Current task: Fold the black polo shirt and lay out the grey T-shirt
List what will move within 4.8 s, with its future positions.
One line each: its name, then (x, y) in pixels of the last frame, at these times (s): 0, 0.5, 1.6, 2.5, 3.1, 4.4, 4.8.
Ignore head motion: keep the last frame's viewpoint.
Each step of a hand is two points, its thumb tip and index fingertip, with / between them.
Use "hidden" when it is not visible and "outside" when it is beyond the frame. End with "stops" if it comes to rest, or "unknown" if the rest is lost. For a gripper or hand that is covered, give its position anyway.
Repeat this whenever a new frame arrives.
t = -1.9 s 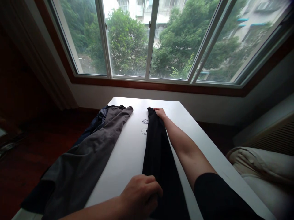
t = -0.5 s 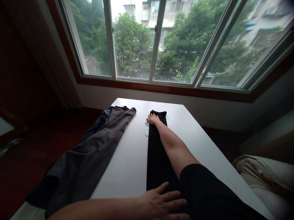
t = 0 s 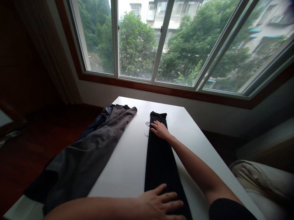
black garment: (161, 154) (161, 154) (170, 169) outside (167, 165) (175, 161) (175, 161)
left hand: outside/(185, 219) outside (152, 213)/(162, 209) (171, 205)/(160, 212) (153, 138)/(152, 129) (172, 167)/(172, 156) (179, 197)/(188, 188)
right hand: (151, 129)/(151, 124) (163, 130)/(162, 126) outside/(172, 216) outside/(200, 214) (175, 135)/(174, 132) (166, 138)/(168, 131) (168, 138)/(168, 131)

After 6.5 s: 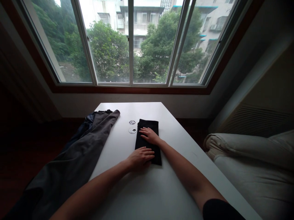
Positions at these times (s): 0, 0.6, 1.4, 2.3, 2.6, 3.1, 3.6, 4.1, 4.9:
left hand: (151, 163)/(156, 158) (151, 163)/(157, 158) (148, 152)/(147, 142) (144, 150)/(141, 138) (144, 149)/(141, 139) (143, 148)/(142, 137) (148, 156)/(152, 150) (156, 172)/(163, 164) (149, 164)/(154, 150)
right hand: (142, 136)/(139, 132) (142, 136)/(139, 132) (147, 132)/(147, 126) (145, 132)/(145, 127) (145, 133)/(145, 127) (148, 131)/(148, 126) (149, 130)/(149, 126) (149, 130)/(148, 126) (151, 129)/(152, 127)

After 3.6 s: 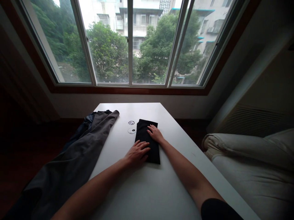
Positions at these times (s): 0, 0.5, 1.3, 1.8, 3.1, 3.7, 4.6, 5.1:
black garment: (147, 141) (147, 141) (147, 141) (146, 138) (144, 145) (140, 153) (135, 152) (135, 152)
left hand: (147, 156)/(151, 149) (155, 172)/(162, 163) (148, 163)/(153, 150) (143, 148)/(145, 142) (139, 143)/(137, 147) (124, 131)/(126, 132) (120, 136)/(120, 131) (119, 134)/(120, 131)
right hand: (148, 130)/(148, 126) (148, 130)/(148, 126) (150, 129)/(151, 127) (147, 132)/(148, 127) (139, 140)/(136, 133) (130, 154)/(125, 144) (126, 162)/(123, 164) (130, 153)/(124, 148)

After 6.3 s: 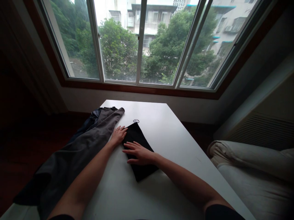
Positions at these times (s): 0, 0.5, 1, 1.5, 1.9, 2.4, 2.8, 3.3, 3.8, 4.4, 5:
black garment: (139, 150) (139, 150) (139, 149) (136, 133) (138, 132) (138, 133) (138, 133) (138, 132) (136, 133) stops
left hand: (126, 132)/(128, 129) (124, 131)/(125, 128) (123, 130)/(124, 128) (124, 130)/(126, 128) (128, 133)/(131, 131) (131, 135)/(132, 131) (133, 136)/(133, 133) (134, 138)/(135, 132) (130, 135)/(131, 132) (127, 133)/(128, 131) (128, 133)/(128, 131)
right hand: (128, 164)/(122, 153) (128, 165)/(122, 158) (140, 174)/(126, 158) (134, 145)/(131, 134) (144, 134)/(145, 129) (142, 136)/(140, 129) (145, 135)/(144, 133) (145, 136)/(142, 131) (145, 145)/(138, 145) (144, 143)/(138, 143) (141, 146)/(136, 146)

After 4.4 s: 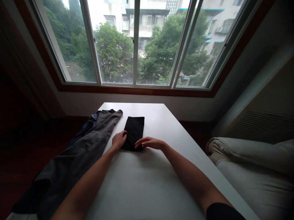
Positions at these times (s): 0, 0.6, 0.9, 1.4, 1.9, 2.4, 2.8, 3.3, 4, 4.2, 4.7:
left hand: (126, 135)/(127, 132) (127, 135)/(127, 133) (127, 135)/(127, 133) (126, 135)/(127, 133) (126, 135)/(126, 133) (126, 135)/(127, 133) (131, 138)/(130, 136) (129, 142)/(132, 140) (126, 142)/(130, 141) stops
right hand: (142, 144)/(136, 145) (139, 147)/(135, 148) (140, 146)/(135, 146) (141, 145)/(137, 146) (139, 137)/(138, 137) (136, 143)/(133, 137) (135, 146)/(133, 138) (135, 146)/(133, 138) unknown

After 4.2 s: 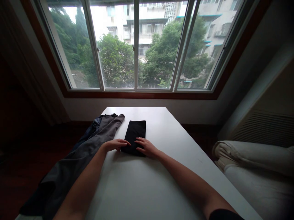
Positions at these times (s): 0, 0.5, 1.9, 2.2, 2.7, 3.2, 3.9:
left hand: (128, 145)/(131, 146) (128, 146)/(132, 147) (124, 140)/(127, 142) (126, 146)/(131, 145) (126, 146)/(133, 146) (126, 145)/(132, 146) (123, 141)/(127, 144)

